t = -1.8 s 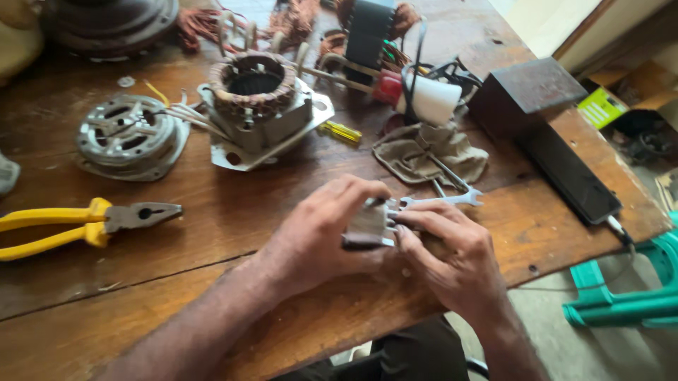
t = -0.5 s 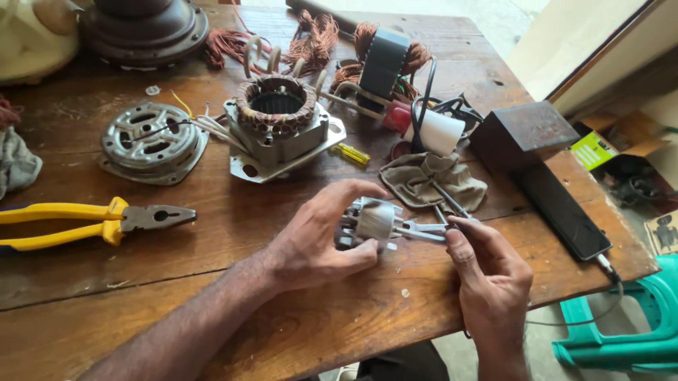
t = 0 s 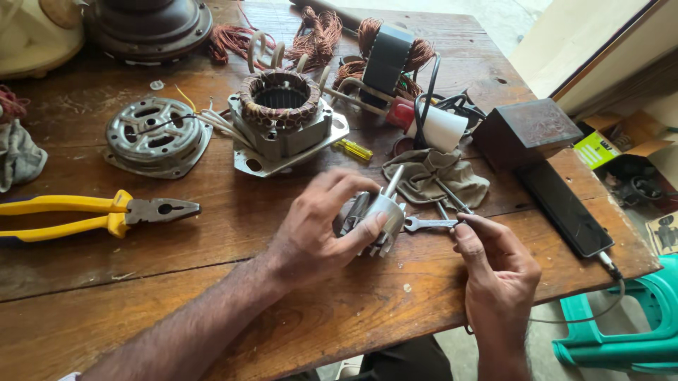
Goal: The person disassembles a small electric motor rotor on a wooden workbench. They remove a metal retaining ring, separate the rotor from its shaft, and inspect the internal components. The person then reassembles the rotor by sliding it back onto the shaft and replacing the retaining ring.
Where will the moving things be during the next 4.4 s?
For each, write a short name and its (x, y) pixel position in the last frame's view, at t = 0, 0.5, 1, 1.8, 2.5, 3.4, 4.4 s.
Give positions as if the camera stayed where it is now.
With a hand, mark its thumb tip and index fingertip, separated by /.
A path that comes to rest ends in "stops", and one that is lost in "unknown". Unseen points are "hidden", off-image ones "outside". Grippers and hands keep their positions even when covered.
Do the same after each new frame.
small piece of sandpaper: (460, 223) (458, 224) (419, 232) (403, 225) (394, 232) (395, 231) (421, 232)
left hand: (382, 218)/(373, 190) (367, 205)/(357, 199) (369, 212)/(361, 194) (367, 215)/(361, 196) (379, 216)/(360, 200) (386, 213)/(367, 196) (381, 218)/(360, 197)
right hand: (463, 230)/(464, 216) (461, 231)/(466, 216) (416, 241)/(426, 220) (401, 239)/(400, 228) (396, 237)/(398, 251) (391, 249)/(399, 235) (421, 237)/(427, 233)

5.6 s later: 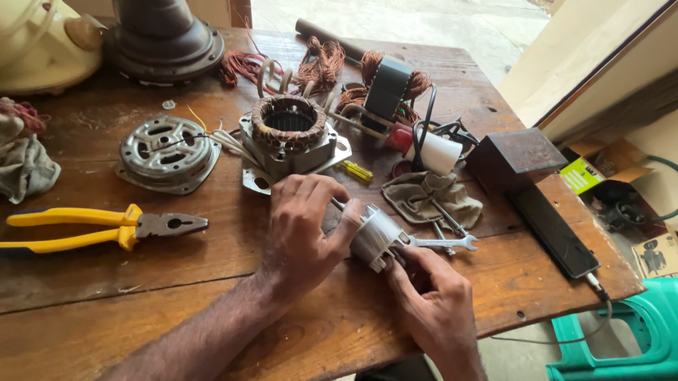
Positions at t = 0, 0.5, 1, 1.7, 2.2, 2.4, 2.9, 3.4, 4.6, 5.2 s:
silver motor rotor with shaft: (374, 236) (387, 224) (392, 224) (389, 226) (393, 225) (393, 224) (391, 228) (391, 230) (383, 237) (383, 240)
small piece of sandpaper: (397, 254) (416, 245) (419, 253) (438, 212) (453, 181) (446, 222) (426, 238) (417, 244) (403, 252) (401, 254)
left hand: (355, 206)/(341, 197) (335, 225)/(353, 185) (345, 222)/(353, 186) (350, 222)/(346, 203) (339, 216)/(349, 199) (329, 215)/(345, 205) (324, 215)/(344, 203) (320, 216)/(345, 202) (390, 264)/(392, 208) (384, 251)/(385, 207)
right hand: (391, 262)/(400, 247) (413, 253)/(417, 238) (418, 256)/(424, 236) (300, 347)/(282, 314) (452, 187)/(448, 184) (443, 230)/(440, 228) (425, 245)/(428, 231) (415, 250)/(416, 231) (396, 263)/(404, 245) (396, 266)/(401, 255)

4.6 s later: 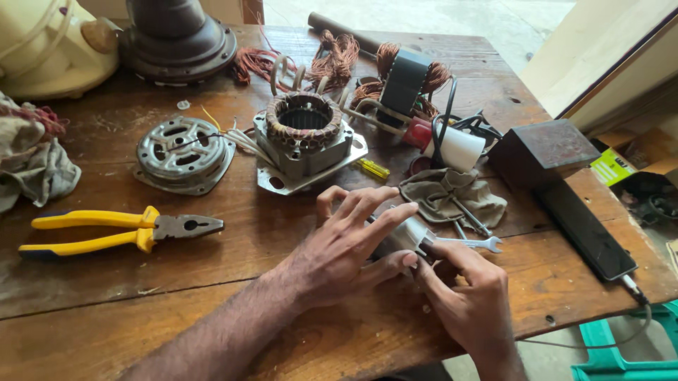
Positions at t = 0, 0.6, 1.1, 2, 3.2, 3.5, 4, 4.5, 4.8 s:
small piece of sandpaper: (424, 252) (421, 253) (421, 255) (419, 252) (434, 241) stops
left hand: (411, 264)/(413, 207) (405, 251)/(405, 205) (398, 243)/(401, 200) (397, 242)/(398, 203) (405, 247)/(402, 204) stops
right hand: (416, 263)/(425, 245) (416, 266)/(421, 254) (416, 265)/(416, 254) (417, 263)/(421, 253) (430, 253)/(439, 227) (429, 248)/(439, 226) (426, 248)/(434, 228) (428, 250)/(435, 227) (429, 252)/(435, 228)

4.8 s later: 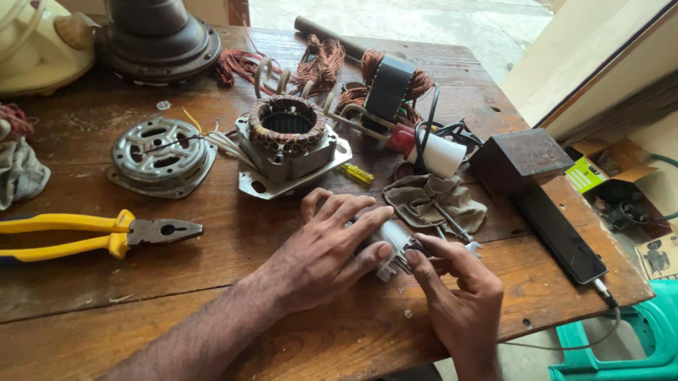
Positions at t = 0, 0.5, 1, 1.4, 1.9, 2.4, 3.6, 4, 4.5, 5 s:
silver motor rotor with shaft: (392, 244) (393, 245) (390, 253) (389, 251) (384, 246) (380, 260) (398, 282) stops
small piece of sandpaper: (414, 247) (420, 252) (431, 245) (415, 257) (411, 257) (435, 251) (465, 237) (426, 286) (417, 290) (417, 295)
left hand: (386, 250)/(388, 209) (386, 251)/(388, 206) (401, 295)/(410, 212) (395, 286)/(404, 215) (396, 289)/(386, 203) (380, 311)/(398, 209) (410, 335)/(402, 215) (402, 332)/(402, 243) (404, 331)/(409, 245) (400, 329)/(408, 242)
right hand: (410, 257)/(417, 233) (415, 263)/(424, 239) (423, 255)/(436, 233) (414, 266)/(422, 246) (409, 264)/(421, 247) (437, 256)/(447, 246) (462, 249)/(481, 225) (430, 298)/(440, 268) (415, 292)/(417, 246) (414, 298)/(423, 256)

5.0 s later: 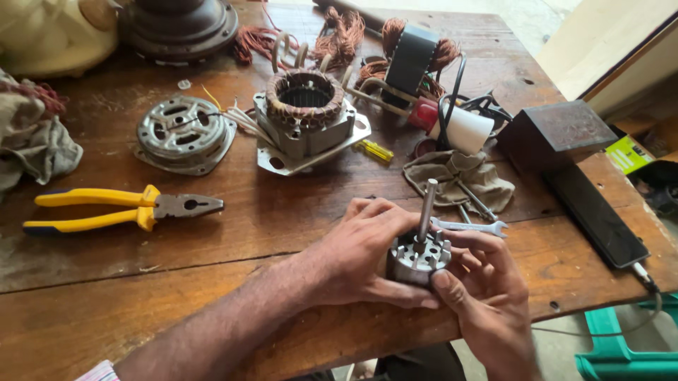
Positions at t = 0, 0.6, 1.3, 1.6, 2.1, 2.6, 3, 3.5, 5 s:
silver motor rotor with shaft: (418, 258) (413, 252) (368, 200) (366, 203) (367, 216) (363, 218) (366, 215) (369, 221) (365, 201)
small piece of sandpaper: (439, 274) (432, 262) (374, 207) (384, 207) (391, 193) (388, 197) (392, 195) (392, 198) (396, 189)
left hand: (420, 307)/(430, 220) (421, 302)/(424, 222) (386, 240)/(379, 156) (386, 248)/(383, 163) (382, 260)/(388, 167) (384, 263)/(389, 175) (385, 259)/(389, 173) (383, 258)/(383, 182) (385, 242)/(380, 168)
right hand: (435, 276)/(446, 234) (429, 263)/(443, 229) (374, 208)/(383, 156) (384, 212)/(379, 172) (393, 198)/(380, 182) (389, 204)/(375, 189) (390, 203)/(389, 190) (398, 206)/(395, 195) (397, 193)/(400, 183)

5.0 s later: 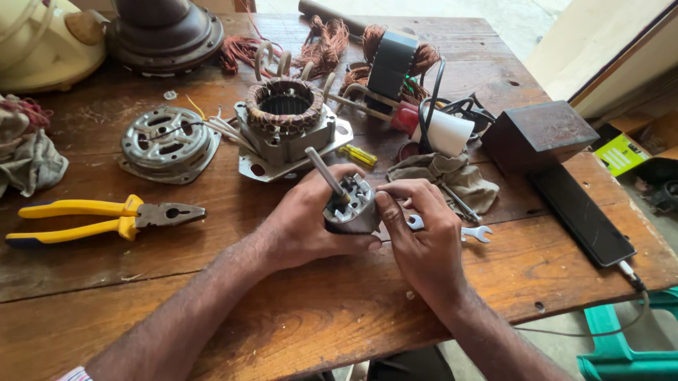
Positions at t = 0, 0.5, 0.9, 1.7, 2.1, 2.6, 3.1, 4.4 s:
silver motor rotor with shaft: (351, 206) (351, 212) (353, 222) (363, 229) (364, 232) (363, 233) (374, 241) (379, 243)
small piece of sandpaper: (380, 194) (375, 197) (379, 208) (403, 195) (393, 206) (393, 210) stops
left hand: (371, 246)/(365, 173) (367, 249)/(363, 177) (371, 255)/(367, 187) (377, 261)/(377, 197) (383, 268)/(382, 197) (381, 265)/(374, 202) (384, 270)/(382, 207) (382, 278)/(387, 188)
right hand: (381, 197)/(385, 187) (381, 209)/(376, 184) (386, 217)/(377, 195) (403, 209)/(415, 170) (405, 209)/(407, 194) (402, 217)/(395, 202) (407, 218)/(401, 203) (408, 211)/(397, 205)

